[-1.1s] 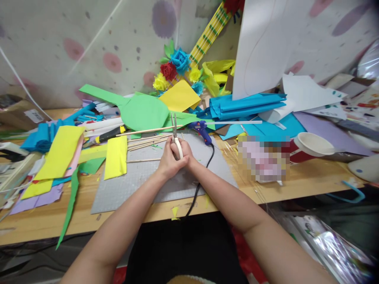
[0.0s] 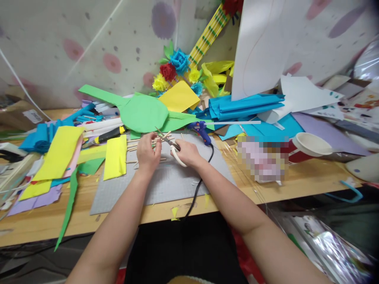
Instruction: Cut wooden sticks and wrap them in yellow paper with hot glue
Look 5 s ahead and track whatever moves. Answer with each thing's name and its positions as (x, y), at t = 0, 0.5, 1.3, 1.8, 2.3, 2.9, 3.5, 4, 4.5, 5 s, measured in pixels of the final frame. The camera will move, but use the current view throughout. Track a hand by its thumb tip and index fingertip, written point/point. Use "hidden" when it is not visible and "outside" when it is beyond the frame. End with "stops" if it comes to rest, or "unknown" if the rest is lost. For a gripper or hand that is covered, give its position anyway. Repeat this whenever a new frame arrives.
white-handled scissors: (173, 147) (184, 144) (189, 143) (189, 143) (189, 143) (185, 148) (180, 143) (173, 150) (174, 150) (181, 142)
thin wooden stick: (155, 141) (142, 149) (152, 160) (153, 160) (157, 158) (143, 157) (146, 152) (148, 149) (149, 149) (149, 155)
left hand: (159, 140)/(157, 136) (154, 141)/(155, 141) (177, 153)/(173, 153) (179, 156)/(170, 157) (182, 155)/(170, 161) (159, 144)/(157, 152) (161, 145)/(164, 147) (160, 147)/(164, 153) (158, 145)/(162, 152) (163, 146)/(161, 155)
right hand: (172, 151)/(175, 149) (182, 148)/(186, 142) (170, 141)/(174, 152) (170, 146)/(170, 157) (174, 138)/(177, 149) (187, 154)/(190, 145) (178, 151)/(180, 141) (170, 163)/(174, 151) (169, 157)/(178, 154) (177, 147)/(183, 145)

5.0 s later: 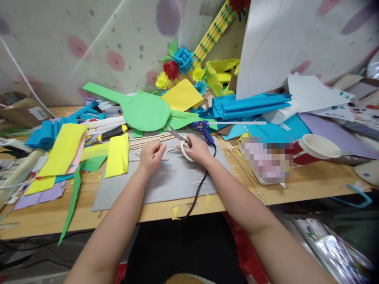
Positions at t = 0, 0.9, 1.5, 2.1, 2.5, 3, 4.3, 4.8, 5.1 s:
thin wooden stick: (150, 154) (147, 117) (146, 117) (147, 157) (149, 157) (156, 153) stops
thin wooden stick: hidden hidden hidden hidden hidden hidden (154, 143) (155, 152) (155, 151)
left hand: (165, 145)/(163, 154) (159, 116)/(160, 117) (158, 115)/(160, 117) (155, 156)/(157, 158) (160, 158)/(161, 160) (163, 160)/(164, 160) (153, 143)/(153, 144) (153, 153)/(153, 152) (152, 153)/(153, 154)
right hand: (179, 146)/(185, 144) (183, 142)/(189, 141) (184, 142)/(189, 141) (184, 144)/(190, 144) (184, 145)/(190, 143) (186, 145)/(191, 143) stops

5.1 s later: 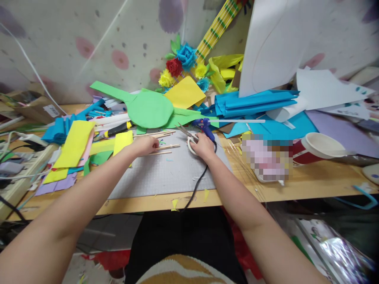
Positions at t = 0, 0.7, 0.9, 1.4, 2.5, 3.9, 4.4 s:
white-handled scissors: (191, 138) (188, 139) (188, 139) (188, 139) (184, 140) (185, 147) (186, 141)
thin wooden stick: (159, 148) (157, 131) (157, 132) (158, 136) (153, 157) (156, 161) (151, 158)
thin wooden stick: (157, 148) (153, 124) (152, 125) (153, 128) (156, 148) (163, 152) (165, 138)
left hand: (154, 149)/(155, 150) (159, 133)/(158, 129) (158, 134)/(157, 130) (160, 137)/(159, 133) (158, 153)/(161, 150) (162, 159)/(167, 157) (150, 148)/(153, 144)
right hand: (189, 141)/(194, 139) (189, 144)/(194, 137) (189, 144)/(193, 138) (189, 144)/(193, 138) (179, 148)/(186, 142) (183, 155)/(185, 154) (186, 144)/(186, 144)

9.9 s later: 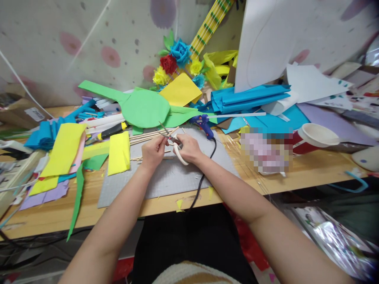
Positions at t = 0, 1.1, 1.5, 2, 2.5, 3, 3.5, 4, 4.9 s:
white-handled scissors: (176, 144) (175, 144) (175, 144) (173, 144) (173, 144) (174, 144) (175, 144) (176, 143) (191, 140)
thin wooden stick: (159, 144) (158, 144) (157, 145) (157, 144) (156, 144) (157, 144) (157, 144) (150, 141) (160, 151)
left hand: (166, 140)/(167, 145) (165, 140)/(166, 146) (164, 140)/(167, 145) (164, 140)/(166, 143) (165, 140)/(166, 141) (164, 139)/(164, 137) (164, 140)/(167, 145) (156, 137)/(158, 136) (177, 148)/(174, 149)
right hand: (174, 147)/(176, 146) (173, 148)/(177, 148) (173, 148)/(174, 144) (172, 148)/(174, 146) (171, 148)/(175, 147) (171, 148)/(175, 147) (173, 148)/(175, 146) (175, 147)/(175, 142) (172, 138)/(176, 150)

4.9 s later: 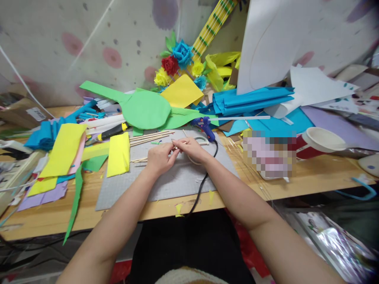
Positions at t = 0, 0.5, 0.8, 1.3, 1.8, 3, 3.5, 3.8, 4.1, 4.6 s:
white-handled scissors: (191, 142) (191, 142) (191, 142) (191, 142) (191, 142) (190, 147) (193, 141) (180, 143) (178, 147) (177, 148)
thin wooden stick: (160, 153) (157, 156) (157, 156) (158, 156) (157, 151) (146, 154) (147, 152) (149, 150) stops
left hand: (178, 150)/(175, 151) (181, 155)/(172, 159) (181, 154)/(172, 159) (183, 155)/(172, 159) (186, 152)/(172, 159) (162, 144)/(161, 145) (162, 142)/(163, 143) (164, 143)/(165, 144) stops
right hand: (172, 141)/(176, 152) (173, 145)/(175, 155) (172, 145)/(175, 155) (172, 146)/(177, 155) (174, 141)/(176, 152) (194, 151)/(197, 143) (196, 148)/(196, 145) (180, 151)/(183, 140) (175, 158)/(177, 147) (174, 156)/(179, 149)

